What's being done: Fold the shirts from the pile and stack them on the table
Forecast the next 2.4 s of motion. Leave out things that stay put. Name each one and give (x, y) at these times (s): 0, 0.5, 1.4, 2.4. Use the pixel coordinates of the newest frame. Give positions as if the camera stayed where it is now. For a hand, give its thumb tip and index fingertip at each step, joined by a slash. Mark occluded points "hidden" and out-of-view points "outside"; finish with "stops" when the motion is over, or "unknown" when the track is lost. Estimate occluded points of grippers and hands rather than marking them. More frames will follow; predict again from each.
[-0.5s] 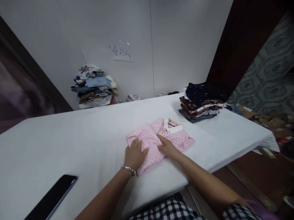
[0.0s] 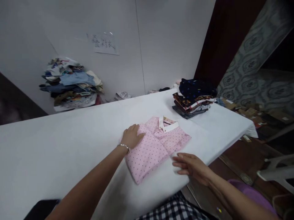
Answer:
pink dotted shirt with white collar: (156, 145) (153, 144) (144, 156) (143, 157)
left hand: (143, 134)/(139, 126) (148, 127)/(143, 122) (118, 171)/(120, 171) (141, 161)/(136, 148)
right hand: (178, 155)/(177, 155) (160, 146)/(162, 151) (168, 153)/(163, 145) (150, 150)/(146, 139)

